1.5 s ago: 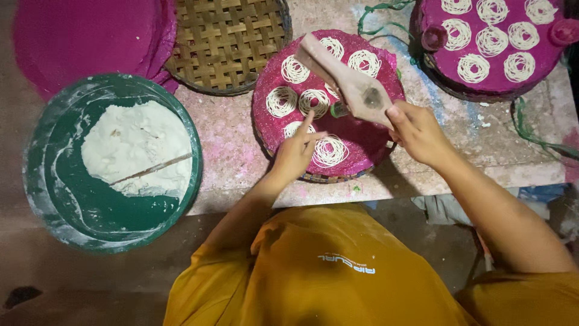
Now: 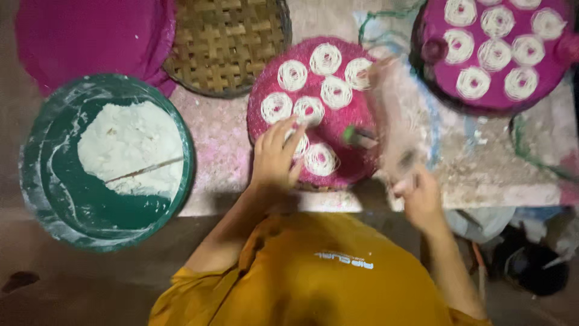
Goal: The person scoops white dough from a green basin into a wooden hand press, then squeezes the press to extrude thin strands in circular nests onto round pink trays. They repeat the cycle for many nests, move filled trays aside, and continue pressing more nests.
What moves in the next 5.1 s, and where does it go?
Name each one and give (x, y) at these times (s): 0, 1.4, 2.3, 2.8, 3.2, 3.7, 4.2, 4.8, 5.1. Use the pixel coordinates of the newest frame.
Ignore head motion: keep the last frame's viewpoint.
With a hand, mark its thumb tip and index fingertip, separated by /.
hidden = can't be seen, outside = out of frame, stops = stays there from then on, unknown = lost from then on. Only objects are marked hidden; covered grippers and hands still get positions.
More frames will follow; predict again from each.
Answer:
wooden hand press: (394, 131) (84, 178) (30, 192) (32, 206) (37, 205) (52, 197) (77, 179) (59, 175) (36, 167)
thin wooden spatula: (145, 169) (145, 169) (145, 169) (132, 167) (170, 159) (132, 147) (70, 168) (75, 144) (64, 161)
dark pink lined tray with dough nests: (317, 112) (304, 99) stops
left hand: (297, 158)/(302, 129) (109, 185)/(113, 179) (45, 179)/(0, 180) (50, 189)/(9, 192) (49, 187)/(12, 190) (57, 186)/(21, 179) (97, 181)/(86, 166) (82, 171)/(64, 154) (61, 158)/(19, 146)
right hand: (393, 187)/(394, 180) (47, 145)/outside (59, 155)/(26, 160) (140, 152)/(140, 149) (178, 151)/(182, 148) (135, 136)/(139, 143) (79, 157)/(73, 157) (81, 137)/(72, 136) (93, 164)/(49, 156)

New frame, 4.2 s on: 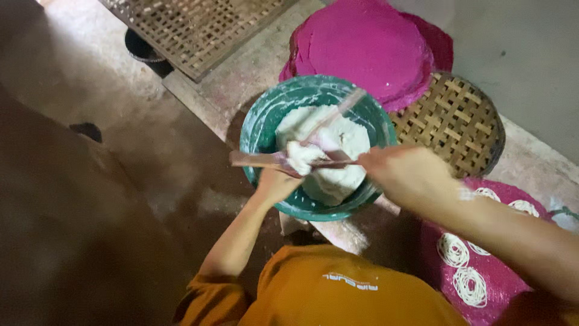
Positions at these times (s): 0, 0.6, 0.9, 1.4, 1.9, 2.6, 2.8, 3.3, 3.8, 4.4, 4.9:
wooden hand press: (299, 158) (295, 147) (287, 131) (298, 125) (316, 151) (295, 137) (291, 131) (305, 132) (450, 263) outside (565, 317)
thin wooden spatula: (337, 163) (340, 146) (317, 146) (328, 149) (331, 160) (342, 145) (317, 133) (320, 153) (322, 169) stops
left hand: (310, 172)/(310, 155) (310, 158)/(310, 138) (304, 138)/(297, 113) (305, 134)/(296, 104) (329, 163)/(328, 133) (304, 150)/(301, 129) (303, 141)/(296, 116) (308, 156)/(312, 147) (429, 284)/(452, 262) outside (532, 216)/(541, 231)
right hand: (368, 171)/(360, 165) (364, 152)/(352, 144) (339, 168)/(328, 144) (345, 165)/(336, 143) (350, 163)/(350, 158) (362, 157)/(359, 154) (338, 154)/(331, 139) (359, 153)/(365, 118) (508, 322)/(533, 292) outside outside

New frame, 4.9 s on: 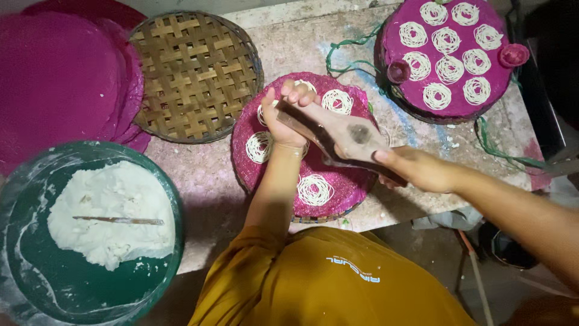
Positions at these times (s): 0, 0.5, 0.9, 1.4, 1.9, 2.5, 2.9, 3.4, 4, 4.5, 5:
wooden hand press: (348, 138) (338, 129) (343, 121) (348, 115) (371, 128) (375, 108) (378, 109) (382, 102) (381, 144) (367, 154) (373, 150)
left hand: (269, 90)/(283, 96) (265, 86)/(276, 94) (269, 80)/(284, 84) (309, 135)/(308, 120) (285, 76)/(326, 69) (308, 66)/(322, 78) (309, 67)/(324, 79) (339, 92)/(354, 106) (315, 105)/(335, 101) (292, 109)/(309, 127) (298, 107)/(314, 122)
right hand: (380, 154)/(384, 181) (368, 148)/(384, 170) (373, 141)/(382, 160) (373, 134)/(376, 152) (401, 137)/(393, 170) (397, 126)/(406, 145) (399, 125)/(409, 147) (405, 121)/(406, 136) (415, 154)/(412, 184) (391, 168)/(394, 178) (397, 161)/(401, 172)

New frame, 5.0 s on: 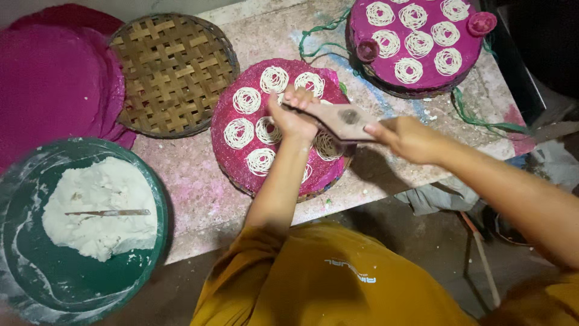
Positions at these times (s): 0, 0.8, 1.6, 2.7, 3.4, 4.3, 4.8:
wooden hand press: (344, 120) (371, 84) (388, 141) (405, 145) stops
dark pink lined tray with dough nests: (282, 129) (282, 129) (282, 129) (425, 9) (423, 22) stops
small green plastic cup: hidden hidden hidden (335, 87) (335, 87) (334, 99) (361, 109)
left hand: (270, 86)/(286, 98) (321, 137)/(318, 106) (223, 170)/(229, 160) (348, 7)/outside (350, 20)/(354, 12) (323, 107)/(312, 84) (342, 99)/(354, 99)
right hand: (366, 127)/(376, 140) (395, 110)/(393, 128) (397, 165)/(417, 154) (490, 31)/(485, 26) (492, 32)/(493, 31) (335, 118)/(326, 89) (352, 127)/(359, 92)

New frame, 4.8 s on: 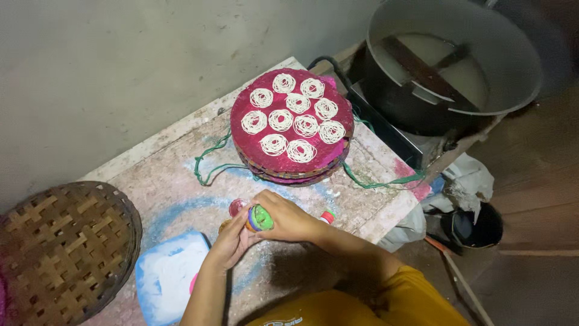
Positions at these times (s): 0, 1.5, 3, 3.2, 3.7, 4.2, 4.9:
small green plastic cup: (261, 217) (266, 158) (259, 74) (259, 74) (259, 74) (259, 74) (253, 74)
small purple plastic cup: (252, 219) hidden (263, 157) stops
small orange plastic cup: (249, 225) (226, 212) (277, 166) (335, 108) (341, 113) (336, 107) (336, 107)
left hand: (243, 210)/(257, 202) (215, 207)/(222, 194) (252, 189)/(267, 178) (258, 196)/(270, 186) (231, 220)/(244, 210) (216, 229)/(228, 217) (201, 221)/(211, 209)
right hand: (258, 238)/(252, 204) (271, 176)/(261, 148) (278, 153)/(272, 155) (341, 101)/(334, 94) (348, 104)/(351, 92) (286, 80)/(284, 64) (248, 84)/(249, 53)

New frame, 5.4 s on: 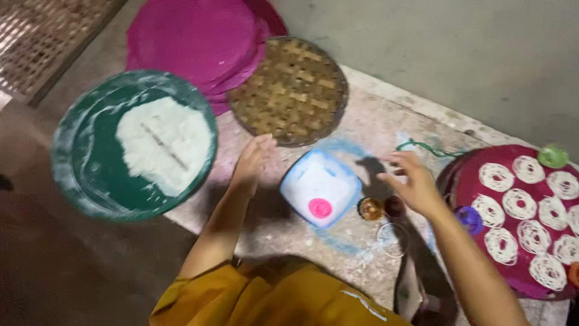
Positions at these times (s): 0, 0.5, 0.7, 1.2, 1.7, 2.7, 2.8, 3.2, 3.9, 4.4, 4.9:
round woven bamboo tray: (289, 91) (290, 96) (292, 102) (295, 119) (288, 120) (337, 213) (335, 211) (320, 216) stops
round bright pink mesh liner: (192, 38) (192, 38) (192, 38) (192, 38) (192, 38) (192, 38) (192, 38) (192, 38) (185, 29) (320, 93) (334, 211)
left hand: (268, 143)/(270, 134) (257, 118)/(243, 127) (266, 118)/(257, 117) (273, 152)/(254, 140) (273, 160)/(248, 142) (279, 195)/(282, 177) (276, 194)/(276, 175) (269, 68)/(274, 52) (224, 35)/(211, 30) (312, 146)/(324, 144) (287, 254)/(305, 252)
right hand: (383, 174)/(388, 155) (334, 153)/(333, 145) (339, 180)/(330, 162) (342, 167)/(346, 161) (327, 150)/(346, 153) (380, 269)/(399, 253) (382, 264)/(396, 251) (368, 253)/(392, 238) (376, 251)/(383, 240) outside/(433, 318) outside

